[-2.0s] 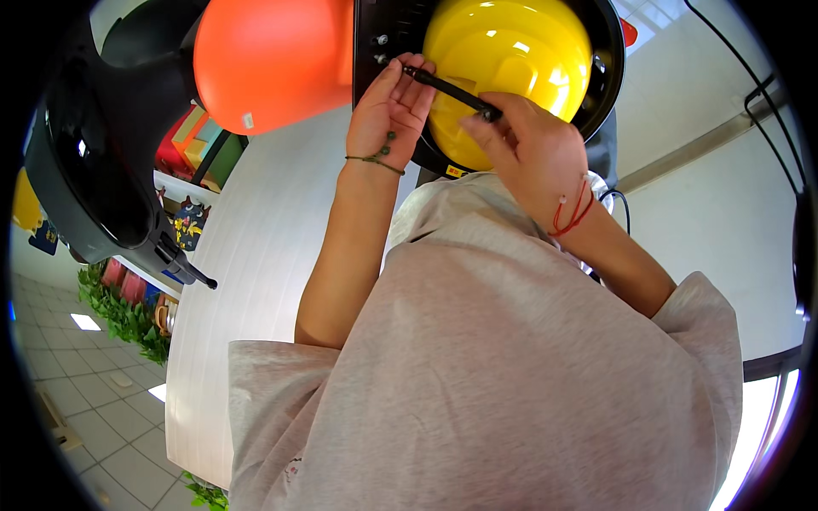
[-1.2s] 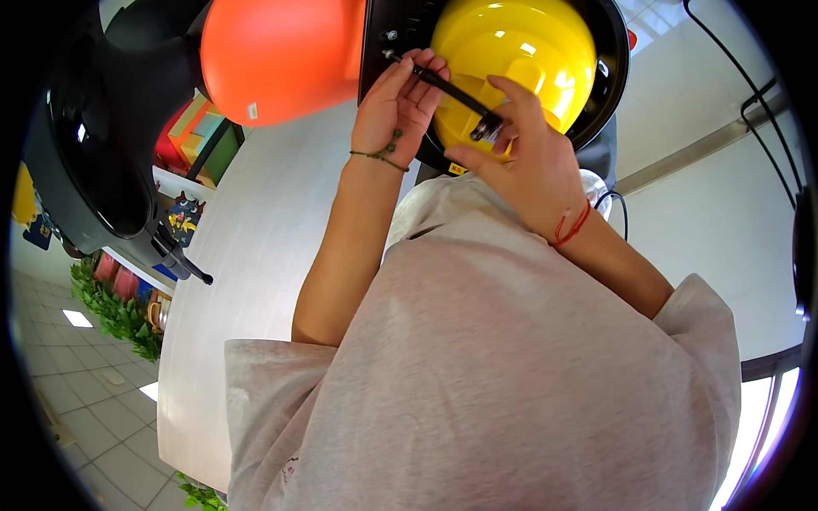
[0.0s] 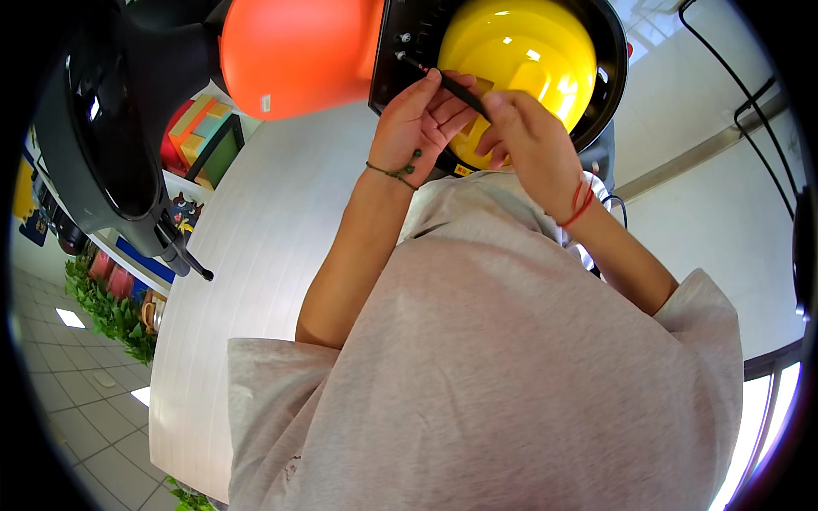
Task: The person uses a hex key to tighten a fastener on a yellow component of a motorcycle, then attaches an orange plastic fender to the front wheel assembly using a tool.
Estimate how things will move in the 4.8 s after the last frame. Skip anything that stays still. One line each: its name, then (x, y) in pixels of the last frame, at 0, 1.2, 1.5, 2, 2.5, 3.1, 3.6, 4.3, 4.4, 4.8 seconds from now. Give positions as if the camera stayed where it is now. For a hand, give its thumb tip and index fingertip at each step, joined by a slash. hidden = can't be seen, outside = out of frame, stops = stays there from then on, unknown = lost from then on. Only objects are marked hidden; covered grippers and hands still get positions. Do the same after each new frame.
black L-shaped wrench with hex bit: (460, 92) (458, 93) (454, 94) (464, 75) (462, 87) (463, 83) (472, 78) (466, 91) (469, 87) (465, 81)
left hand: (431, 69)/(461, 79) (426, 70)/(456, 73) (425, 68)/(448, 81) (432, 63)/(452, 71) (411, 91)/(419, 90) unknown
right hand: (491, 100)/(488, 113) (489, 107)/(482, 129) (484, 99)/(478, 121) (487, 91)/(478, 110) (497, 82)/(483, 97) (473, 112)/(498, 82) (511, 86)/(490, 101) (490, 98)/(480, 123) (499, 95)/(496, 120) (502, 95)/(501, 121)

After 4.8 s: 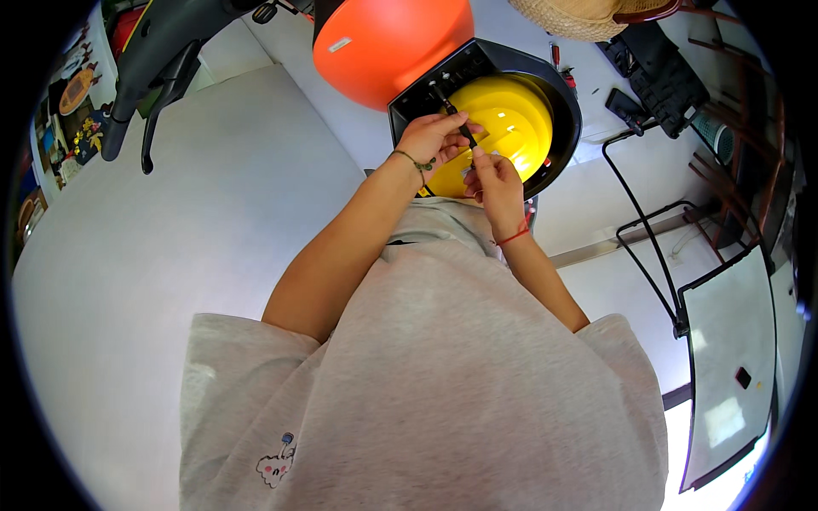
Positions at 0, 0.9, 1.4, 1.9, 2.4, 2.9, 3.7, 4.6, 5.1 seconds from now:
black L-shaped wrench with hex bit: (461, 126) (475, 124) (467, 128) (466, 130) (478, 130) (479, 123) (469, 126) (478, 126) (482, 120)
left hand: (459, 111)/(468, 120) (463, 108)/(465, 118) (462, 112)/(469, 123) (453, 115)/(468, 126) (472, 121)/(486, 134) (473, 111)/(484, 127) (470, 112)/(468, 137) (479, 110)/(483, 122) (479, 105)/(485, 116)
right hand: (486, 147)/(470, 166) (472, 153)/(489, 166) (491, 137)/(477, 164) (494, 133)/(474, 156) (495, 143)/(487, 155) (490, 141)/(494, 141) (478, 146)/(485, 147) (561, 114)/(573, 100) (546, 128)/(555, 118)

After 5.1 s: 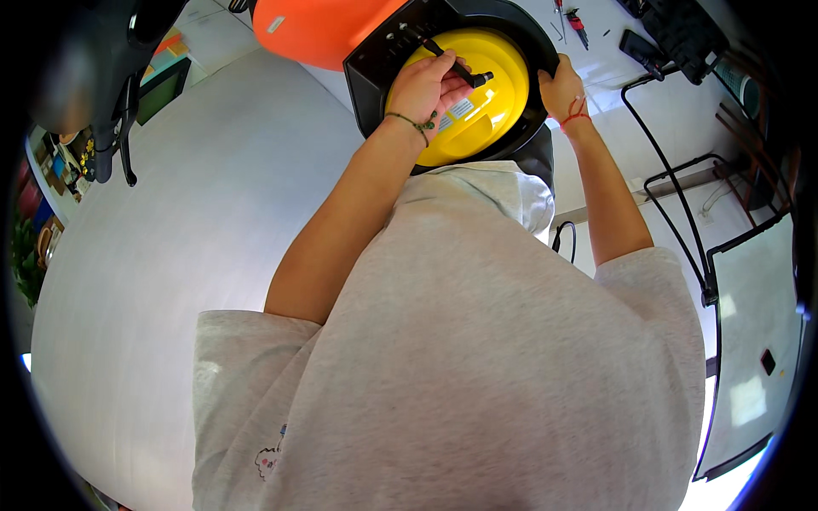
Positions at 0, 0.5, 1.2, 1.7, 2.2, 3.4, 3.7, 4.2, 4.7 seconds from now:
black L-shaped wrench with hex bit: (455, 66) (455, 62) (452, 59) (440, 75) (436, 72) (440, 66) (441, 66) (449, 58) (449, 70)
left hand: (449, 51)/(459, 61) (448, 48)/(460, 57) (448, 58)/(453, 63) (441, 59)/(445, 71) (430, 56)/(447, 64) (439, 55)/(442, 67) (438, 44)/(444, 56) (440, 47)/(456, 55) (442, 55)/(443, 65)
right hand: (541, 69)/(552, 58) (523, 76)/(541, 45) (477, 64)/(470, 96) (470, 73)/(450, 102) (454, 77)/(439, 110) (462, 70)/(474, 99) (468, 77)/(460, 90) (465, 74)/(475, 97) (474, 59)/(473, 95)

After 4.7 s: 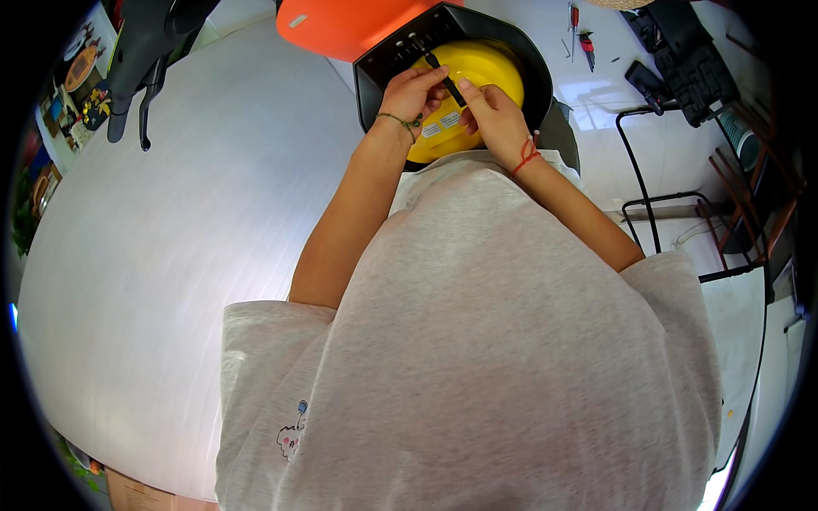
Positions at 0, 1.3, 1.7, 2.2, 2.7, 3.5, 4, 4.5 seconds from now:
black L-shaped wrench with hex bit: (447, 82) (447, 77) (448, 78) (444, 69) (481, 121) (504, 199) (542, 102) (506, 127)
orange and black electric scooter: (350, 24) (350, 24) (350, 24) (350, 24) (350, 24) (350, 24) outside (348, 39)
left hand: (444, 67)/(443, 75) (441, 71)/(449, 78) (444, 70)/(446, 80) (446, 64)/(445, 77) (472, 139)/(488, 128) (500, 183)/(509, 169) (541, 99)/(558, 100) (511, 126)/(523, 132)
right hand: (471, 78)/(465, 107) (438, 116)/(471, 109) (448, 107)/(473, 113) (446, 88)/(446, 110) (498, 157)/(499, 157) unknown

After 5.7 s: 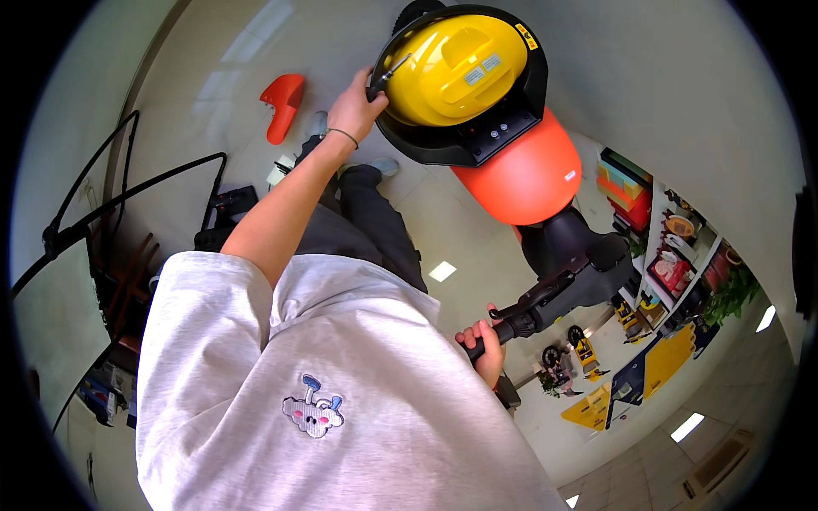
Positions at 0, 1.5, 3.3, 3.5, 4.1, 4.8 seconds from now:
black L-shaped wrench with hex bit: (381, 82) (315, 88) (358, 244) (358, 231) (350, 190) (333, 146)
orange and black electric scooter: (527, 176) (507, 184) (451, 160) stops
left hand: (383, 93)/(368, 68) (338, 98)/(332, 88) (362, 256)/(373, 243) (359, 246)/(355, 224) (339, 317)/(355, 323) (279, 128)/(284, 125)
right hand: (485, 326)/(491, 309) (515, 319)/(512, 315) (355, 262)/(360, 253) (358, 241)/(356, 228) (347, 201)/(345, 198) (333, 157)/(333, 150)

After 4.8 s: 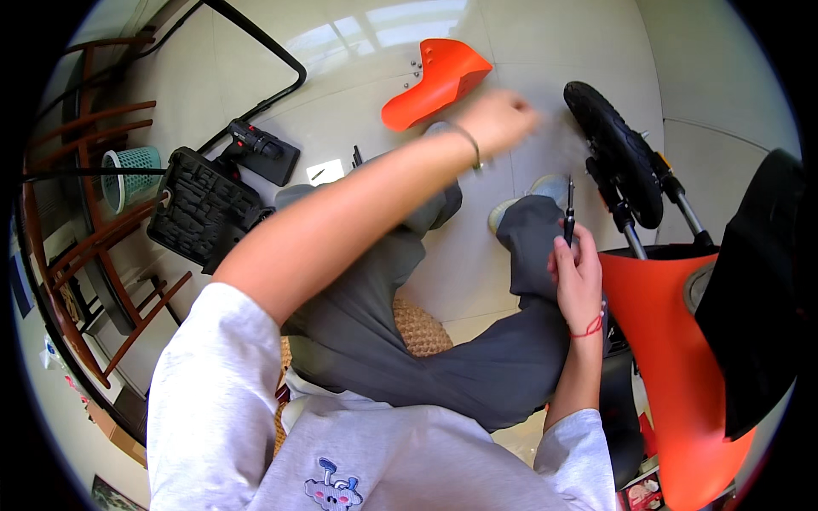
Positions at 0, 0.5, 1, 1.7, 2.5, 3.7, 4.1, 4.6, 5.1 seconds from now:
black L-shaped wrench with hex bit: (569, 227) (562, 225) (593, 197) (599, 264) (595, 350) (645, 269) (640, 275) (638, 280) (693, 253)
orange plastic fender: (441, 80) (450, 69) (551, 108) (545, 365) (561, 305) (637, 163) (667, 186) (659, 200) (665, 200)
left hand: (532, 122)/(527, 127) (466, 84)/(455, 87) (492, 76)/(504, 84) (450, 370)/(494, 345) (415, 351)/(445, 297) (620, 163)/(585, 157) (659, 174)/(627, 173) (662, 211)/(640, 203) (674, 234)/(658, 224)
right hand: (560, 242)/(557, 231) (548, 228)/(552, 224) (580, 193)/(577, 190) (511, 419)/(539, 336) (527, 355)/(604, 339) (635, 255)/(634, 247) (640, 261)/(633, 255) (634, 267)/(628, 261) (689, 243)/(688, 238)

